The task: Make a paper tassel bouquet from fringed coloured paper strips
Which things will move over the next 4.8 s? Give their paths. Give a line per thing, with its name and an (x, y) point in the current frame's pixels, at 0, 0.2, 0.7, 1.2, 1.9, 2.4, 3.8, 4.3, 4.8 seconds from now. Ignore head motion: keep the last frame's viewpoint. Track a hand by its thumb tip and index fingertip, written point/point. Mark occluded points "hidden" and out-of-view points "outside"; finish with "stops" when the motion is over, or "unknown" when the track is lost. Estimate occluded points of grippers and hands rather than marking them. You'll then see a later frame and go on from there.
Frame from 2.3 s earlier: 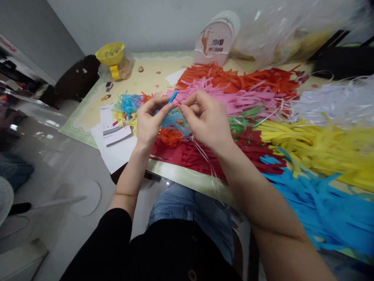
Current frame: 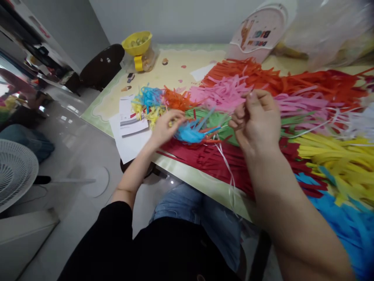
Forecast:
red threading needle: (251, 91) (229, 98) (202, 100) (201, 98) (200, 96) hidden (342, 50) (273, 75) (265, 77)
white ribbon: (226, 162) (226, 163) (226, 162) (225, 161) (225, 158) hidden (225, 151) (226, 157) (227, 158)
dark red paper tassel: hidden hidden (159, 94) (170, 103) (182, 102) (207, 119) (192, 120) (224, 122) (224, 122)
yellow paper tassel: (155, 117) (155, 117) (159, 113) (164, 119) hidden hidden (169, 116) stops
left hand: (183, 119)/(185, 120) (157, 115)/(160, 116) (154, 95)/(155, 96) (164, 110)/(167, 112) (179, 98)/(180, 92) (197, 102)/(200, 95) (191, 139)/(194, 138) (178, 106)/(180, 107) (147, 89)/(147, 90)
right hand: (242, 91)/(245, 99) (224, 99)/(227, 106) (195, 99)/(204, 105) (169, 103)/(170, 106) (201, 95)/(200, 95) unknown

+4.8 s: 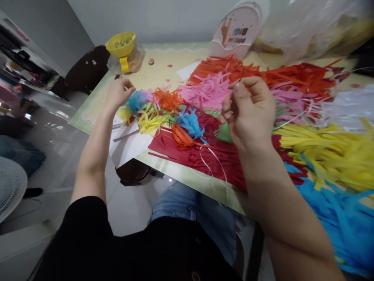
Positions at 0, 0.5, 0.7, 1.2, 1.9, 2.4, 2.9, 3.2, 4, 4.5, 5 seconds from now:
red threading needle: (240, 79) (225, 84) (224, 85) (194, 93) (202, 89) (196, 105) (195, 115) (247, 85) (224, 88) (184, 96) (189, 106)
white ribbon: (214, 158) (212, 157) (213, 157) (213, 158) (218, 163) (218, 163) (219, 161) (214, 157) (209, 151) (218, 162) (222, 165)
pink paper tassel: hidden hidden hidden (146, 91) (184, 134) (193, 123) (200, 123) (183, 128) (184, 159) stops
yellow paper tassel: (151, 119) (151, 119) (151, 119) (151, 119) (151, 119) (151, 119) (151, 119) (151, 119) (155, 117) (180, 133) (187, 129)
left hand: (134, 93)/(135, 93) (157, 107)/(159, 109) (154, 93)/(157, 92) (146, 79)/(142, 80) (186, 111)/(186, 111) (190, 109)/(188, 104) (195, 123)/(193, 121) (190, 143)/(189, 144) (155, 107)/(155, 108) (181, 115)/(180, 118) (186, 112)/(182, 104)
right hand: (228, 85)/(233, 91) (216, 92)/(216, 94) (216, 93)/(217, 95) (193, 99)/(192, 102) (200, 97)/(199, 101) (195, 109)/(198, 115) (192, 116)/(194, 113) (235, 88)/(238, 95) (215, 95)/(217, 97) (177, 101)/(182, 102) (185, 111)/(193, 116)

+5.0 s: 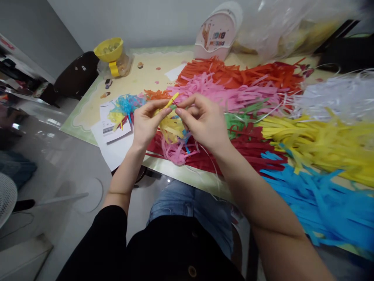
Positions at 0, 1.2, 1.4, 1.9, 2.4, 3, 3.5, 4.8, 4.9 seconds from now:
red threading needle: (175, 105) (177, 114) (178, 118) (213, 80) (188, 92) (160, 103) (179, 107) (180, 111) (180, 110)
white ribbon: (209, 158) (207, 154) (204, 153) (201, 148) (202, 150) (208, 158) (211, 166) (216, 169) (216, 169)
yellow paper tassel: (171, 125) (178, 131) (177, 134) (177, 138) stops
green paper tassel: hidden hidden hidden (160, 116) (153, 113) (154, 117) (168, 117) (177, 115) (177, 115)
left hand: (173, 111)/(170, 103) (174, 119)/(173, 118) (177, 130)/(175, 129) (151, 115)/(154, 115) (149, 107)/(149, 107) (153, 105)/(152, 103) (169, 109)/(165, 106) (175, 114)/(173, 112) (176, 116)/(174, 113)
right hand: (171, 110)/(180, 114) (173, 115)/(175, 109) (177, 110)/(184, 114) (209, 85)/(209, 90) (179, 96)/(185, 98) (159, 107)/(160, 108) (175, 110)/(181, 104) (177, 114)/(184, 104) (178, 114)/(185, 105)

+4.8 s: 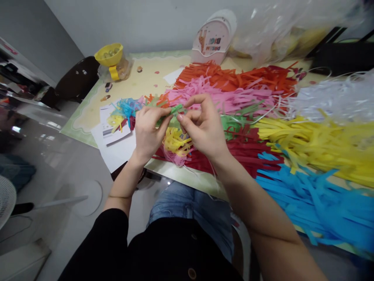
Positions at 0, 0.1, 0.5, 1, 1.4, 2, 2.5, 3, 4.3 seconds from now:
red threading needle: (177, 113) (177, 112) (176, 119) (200, 98) (220, 80) (178, 98) (178, 103) (177, 105) (212, 81)
white ribbon: (213, 169) (213, 168) (207, 158) (192, 140) (200, 146) (206, 157) (209, 160) (209, 161) (194, 149)
green paper tassel: (174, 116) (173, 116) (171, 114) (159, 124) (174, 119) stops
orange paper tassel: (158, 100) (158, 100) (158, 100) (158, 100) (157, 102) (167, 114) (171, 125) (173, 127) (174, 136)
left hand: (173, 116)/(171, 114) (174, 118)/(172, 115) (176, 124)/(173, 124) (173, 139)/(173, 138) (160, 113)/(163, 114) (162, 105)/(165, 103) (166, 108)/(169, 105) (168, 112)/(170, 108) (117, 123)/(117, 126)
right hand: (175, 116)/(182, 106) (176, 115)/(182, 107) (169, 120)/(173, 120) (194, 86)/(199, 86) (214, 82)/(209, 88) (176, 104)/(179, 108) (176, 108)/(179, 110) (176, 111)/(179, 113) (204, 92)/(211, 94)

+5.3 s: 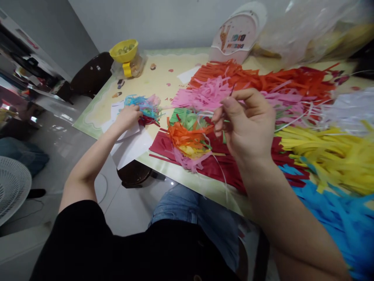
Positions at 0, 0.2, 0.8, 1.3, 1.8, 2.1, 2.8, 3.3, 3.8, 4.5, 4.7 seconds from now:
red threading needle: (231, 92) (209, 101) (182, 105) (184, 106) (185, 107) (184, 106) (185, 113) (183, 117) (205, 103) (243, 80) (235, 80)
white ribbon: (214, 156) (215, 158) (223, 170) (223, 169) (224, 171) (224, 170) (222, 170) (223, 169) (214, 163) (211, 155) (210, 155)
blue paper tassel: (139, 105) (139, 101) (174, 126) (175, 126) (176, 126) (176, 125) (174, 128) (171, 132) (177, 132) stops
yellow paper tassel: (135, 114) (138, 111) (138, 111) (138, 111) (138, 111) (138, 111) (138, 111) (138, 111) (138, 111) (150, 121) (143, 111)
left hand: (139, 118)/(141, 120) (136, 88)/(139, 89) (172, 106)/(170, 105) (172, 104)/(170, 103) (175, 107)/(172, 105) (173, 109)/(171, 105) (181, 115)/(173, 114) (177, 114)/(172, 114) (187, 131)/(179, 131) (145, 116)/(148, 116) (140, 109)/(146, 106)
right hand: (221, 100)/(226, 103) (205, 104)/(207, 108) (183, 113)/(181, 114) (185, 113)/(183, 114) (183, 113)/(182, 114) (184, 112)/(182, 115) (182, 116)/(182, 107) (176, 120)/(179, 110) (203, 94)/(214, 96) (228, 92)/(235, 96) (223, 93)/(230, 96)

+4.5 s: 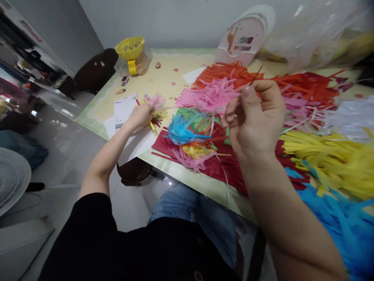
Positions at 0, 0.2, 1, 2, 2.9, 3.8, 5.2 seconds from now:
red threading needle: (255, 78) (247, 78) (231, 86) (198, 105) (197, 114) (285, 70) (198, 93)
white ribbon: (216, 153) (215, 152) (220, 161) (229, 171) (230, 168) (214, 142) (205, 140)
dark red paper tassel: (155, 121) (151, 118) (155, 89) (182, 129) (183, 131) (195, 158) (195, 158)
yellow paper tassel: (153, 118) (147, 107) stops
pink paper tassel: (157, 101) (157, 101) hidden hidden hidden hidden (165, 84)
left hand: (149, 113)/(152, 113) (145, 106)/(150, 103) (130, 62)/(126, 72) (193, 109)/(189, 104) (195, 112)/(188, 113) (173, 114)/(175, 118) (152, 88)/(148, 91)
right hand: (239, 89)/(245, 94) (233, 91)/(240, 95) (221, 96)/(218, 97) (196, 113)/(201, 119) (194, 115)/(200, 122) (265, 81)/(271, 85) (189, 94)/(196, 93)

